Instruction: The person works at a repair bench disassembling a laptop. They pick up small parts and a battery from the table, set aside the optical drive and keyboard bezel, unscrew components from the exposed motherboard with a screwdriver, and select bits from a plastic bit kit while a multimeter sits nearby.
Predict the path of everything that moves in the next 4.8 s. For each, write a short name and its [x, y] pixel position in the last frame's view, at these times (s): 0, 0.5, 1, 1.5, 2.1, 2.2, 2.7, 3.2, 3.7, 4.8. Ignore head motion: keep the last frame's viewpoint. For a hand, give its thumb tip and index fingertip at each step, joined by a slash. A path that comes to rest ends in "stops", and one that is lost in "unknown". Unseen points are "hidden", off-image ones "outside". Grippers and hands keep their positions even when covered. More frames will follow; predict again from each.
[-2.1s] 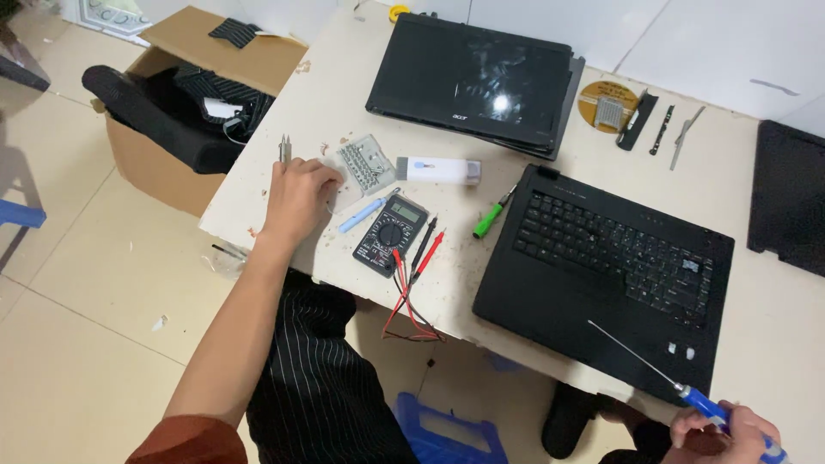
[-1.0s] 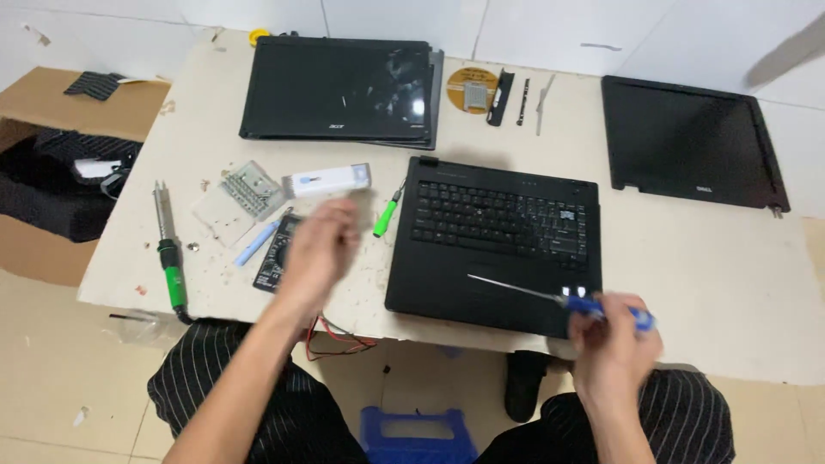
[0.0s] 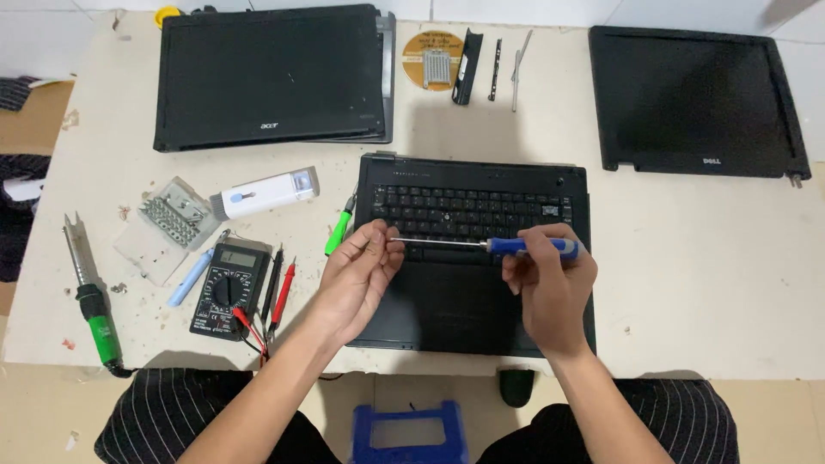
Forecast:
blue-handled screwdriver: [492, 245] [498, 248] [496, 256] [490, 263] [477, 271] [476, 274] [477, 272] [480, 269] [493, 254] [484, 129]
left hand: [379, 231]/[388, 227] [379, 237]/[389, 232] [381, 242]/[390, 236] [380, 244]/[390, 239] [374, 242]/[386, 236] [373, 241]/[387, 236] [374, 240]/[387, 234] [376, 245]/[386, 233] [388, 249]/[386, 224] [443, 218]/[425, 175]
right hand: [531, 230]/[519, 241] [540, 234]/[527, 244] [540, 240]/[526, 251] [532, 254]/[526, 257] [494, 289]/[498, 274] [489, 292]/[496, 275] [491, 287]/[494, 269] [491, 277]/[497, 262] [514, 262]/[517, 249] [483, 119]/[493, 115]

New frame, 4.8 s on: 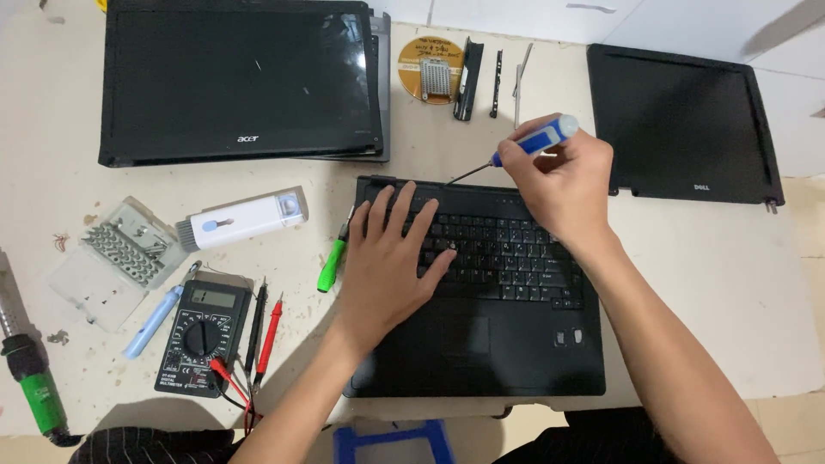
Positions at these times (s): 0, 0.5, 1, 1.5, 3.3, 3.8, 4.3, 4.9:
blue-handled screwdriver: [503, 157] [483, 131] [491, 131] [491, 162] hidden hidden [474, 184] [473, 169]
left hand: [454, 252]/[434, 204] [472, 157]/[465, 141] [493, 159]/[498, 148] [494, 166]/[493, 169] [440, 262]/[429, 220] [442, 256]/[433, 226] [467, 217]/[451, 162] [499, 179]/[495, 156]
right hand: [503, 147]/[514, 143] [457, 129]/[502, 162] [484, 144]/[498, 112] [512, 156]/[494, 135] unknown

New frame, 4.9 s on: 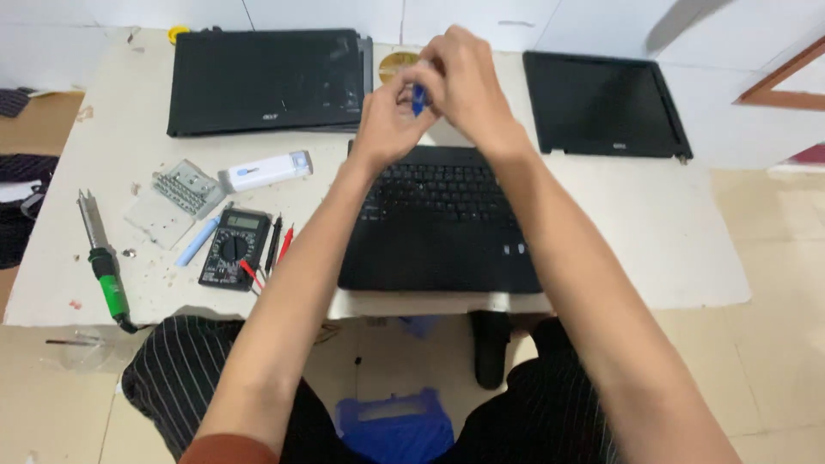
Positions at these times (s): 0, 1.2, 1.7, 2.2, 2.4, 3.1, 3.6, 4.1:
blue-handled screwdriver: [418, 101] [428, 91] [431, 88] [453, 126] [478, 131] [466, 198] [553, 194] [607, 217]
left hand: [436, 108]/[432, 94] [429, 107]/[425, 95] [439, 108]/[435, 103] [375, 157]/[383, 142] [347, 211]/[345, 195] [388, 219]/[396, 213] [173, 212]/[173, 193] [236, 205]/[233, 176]
right hand: [408, 68]/[427, 75] [408, 89]/[424, 72] [413, 92]/[427, 62] [441, 121]/[448, 113] [474, 126]/[477, 127] [489, 176]/[478, 186] [580, 165]/[568, 179] [576, 219]/[570, 218]

